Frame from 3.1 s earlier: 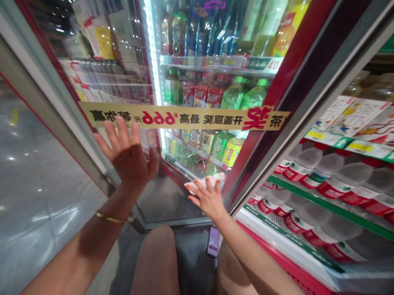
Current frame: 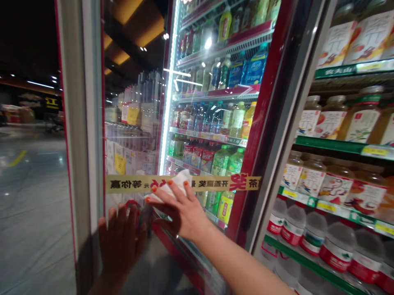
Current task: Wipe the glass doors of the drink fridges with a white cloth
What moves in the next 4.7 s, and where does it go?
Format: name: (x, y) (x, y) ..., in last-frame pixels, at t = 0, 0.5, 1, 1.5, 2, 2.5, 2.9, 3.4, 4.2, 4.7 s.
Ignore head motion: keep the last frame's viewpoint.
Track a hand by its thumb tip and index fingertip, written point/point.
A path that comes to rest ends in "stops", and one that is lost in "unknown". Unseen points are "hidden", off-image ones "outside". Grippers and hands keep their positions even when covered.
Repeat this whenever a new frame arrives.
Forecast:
white cloth: (172, 188) (151, 199) (182, 189) (226, 194) (245, 180) (259, 148) (207, 161) (221, 112) (251, 129) (190, 96)
right hand: (155, 218)/(147, 195) (141, 232)/(123, 220) (167, 210)/(162, 188) (203, 206)/(204, 187) (214, 191)/(223, 171) (223, 158)/(240, 135) (191, 186)/(187, 161) (192, 131)/(195, 105) (217, 142)/(221, 120) (166, 130)/(159, 106)

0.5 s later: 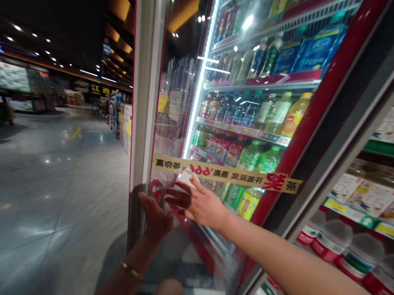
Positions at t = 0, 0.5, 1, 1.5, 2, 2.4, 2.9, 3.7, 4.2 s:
white cloth: (185, 182) (213, 177) (258, 191) (284, 181) (315, 147) (246, 154) (274, 102) (309, 124) (239, 82)
right hand: (176, 208)/(163, 195) (198, 194)/(196, 174) (231, 198)/(235, 179) (245, 186)/(260, 167) (264, 153)/(292, 130) (226, 176)/(227, 152) (235, 121)/(244, 93) (260, 135)/(269, 111) (208, 118)/(204, 93)

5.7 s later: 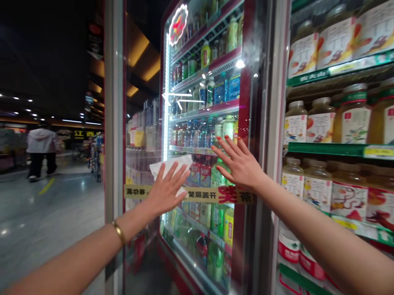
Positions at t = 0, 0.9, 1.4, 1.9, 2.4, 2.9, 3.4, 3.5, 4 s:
white cloth: (171, 170) (172, 199) (151, 204) (149, 210) (147, 212) (143, 205) (148, 199) (181, 204) (199, 212)
left hand: (176, 185)/(177, 166) (179, 207)/(178, 182) (175, 215)/(168, 196) (172, 212)/(163, 197) (171, 217)/(156, 202) (167, 210)/(150, 197) (173, 209)/(156, 196) (197, 219)/(189, 200) (211, 229)/(203, 209)
right hand: (216, 167)/(212, 146) (216, 172)/(216, 153) stops

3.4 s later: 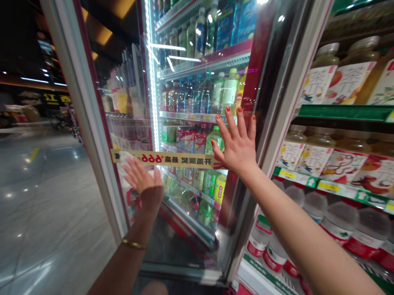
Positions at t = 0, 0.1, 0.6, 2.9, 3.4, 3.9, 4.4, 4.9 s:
white cloth: (135, 168) (173, 172) (191, 180) (158, 191) (121, 200) (128, 179) (134, 158) (130, 119)
left hand: (164, 177)/(144, 165) (189, 185)/(182, 169) (203, 193)/(196, 176) (184, 204)/(171, 185) (150, 194)/(145, 177) (154, 185)/(131, 173) (163, 170)/(140, 154) (159, 138)/(139, 109)

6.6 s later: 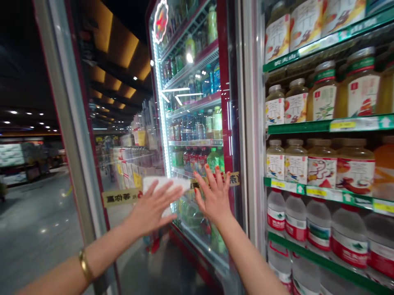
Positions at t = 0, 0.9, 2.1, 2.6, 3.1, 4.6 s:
white cloth: (165, 188) (166, 173) (180, 177) (189, 181) (195, 183) (199, 180)
left hand: (170, 207)/(178, 184) (170, 188)/(178, 167) (180, 194)/(191, 174) (192, 206)/(203, 187) (208, 207)/(207, 173) (154, 200)/(137, 184)
right hand: (198, 189)/(195, 173) (196, 177)/(194, 161) (203, 177)/(200, 162) (215, 185)/(218, 170) (209, 189)/(209, 173) (197, 179)/(206, 163)

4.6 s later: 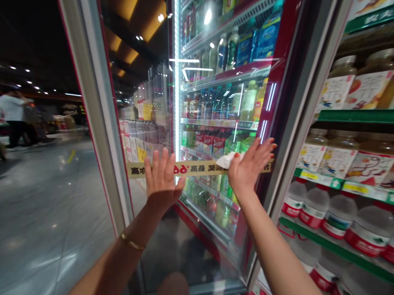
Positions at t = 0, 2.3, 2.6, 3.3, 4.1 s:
white cloth: (233, 161) (209, 222) (221, 221) (228, 171) (215, 155)
right hand: (228, 159)/(249, 143) (206, 219)/(213, 205) (218, 218)/(225, 205) (225, 176)/(231, 161) (211, 160)/(208, 143)

